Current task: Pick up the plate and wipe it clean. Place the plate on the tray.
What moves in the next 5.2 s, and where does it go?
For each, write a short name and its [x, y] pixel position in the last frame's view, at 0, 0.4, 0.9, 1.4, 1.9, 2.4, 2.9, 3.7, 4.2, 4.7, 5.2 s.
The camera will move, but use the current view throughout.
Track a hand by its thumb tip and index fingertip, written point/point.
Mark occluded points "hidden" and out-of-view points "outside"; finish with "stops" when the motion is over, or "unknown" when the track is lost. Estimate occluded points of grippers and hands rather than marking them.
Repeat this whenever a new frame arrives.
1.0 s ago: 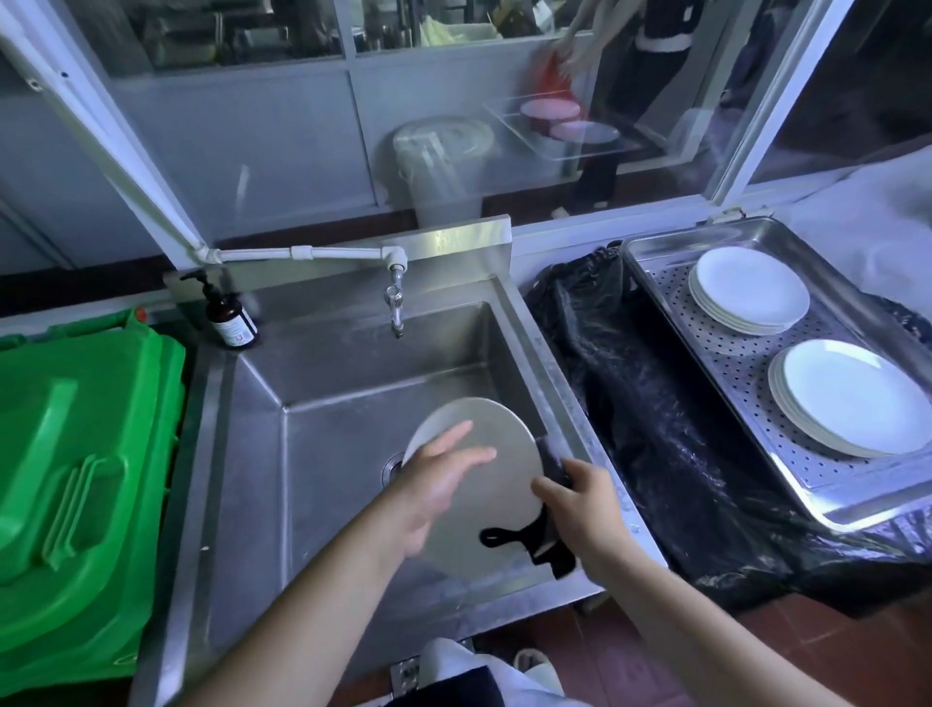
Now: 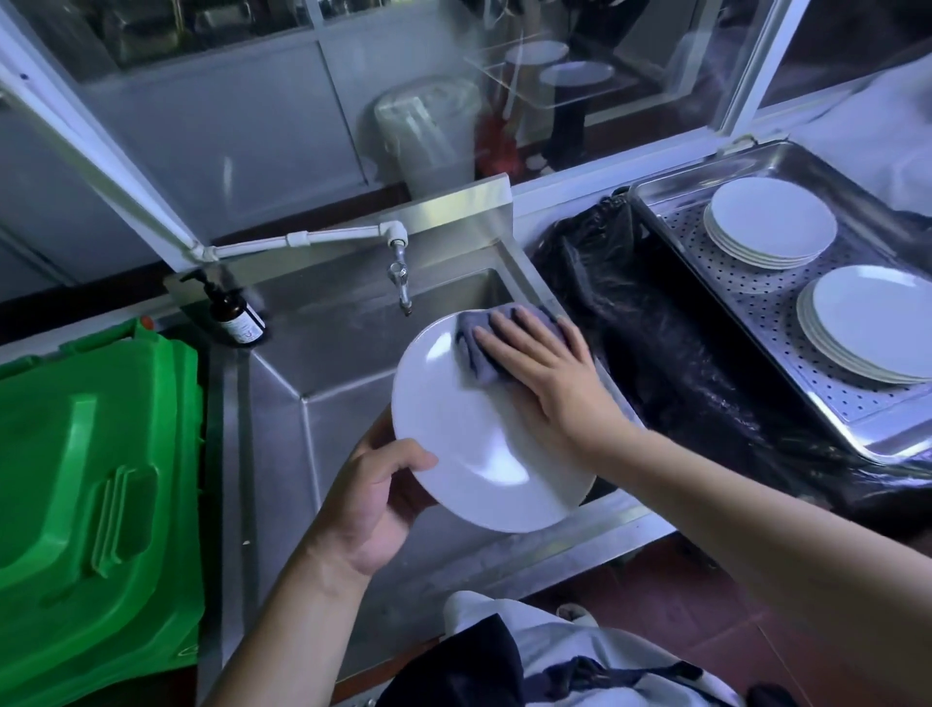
white round plate: [492, 420] [424, 400] [445, 486] [544, 550] [509, 528] [603, 507] [808, 516] outside [917, 312] [917, 307] [924, 307]
dark gray cloth: [498, 340] [469, 491] [655, 567] [667, 622] [637, 524] hidden hidden [642, 503] stops
left hand: [435, 469]/[450, 397] [388, 467]/[392, 391] [398, 530]/[410, 465] [479, 565]/[487, 521] [456, 563]/[452, 515] [539, 525]/[546, 486] [716, 481]/[749, 481] [868, 333]/[866, 341] [860, 290]/[814, 285] [871, 296]/[821, 278] [886, 311]/[834, 287]
right hand: [518, 372]/[484, 330] [492, 516]/[450, 486] [663, 556]/[645, 522] [689, 612]/[671, 563] [669, 539]/[675, 514] [726, 487]/[694, 496] outside/[924, 527] outside outside outside outside

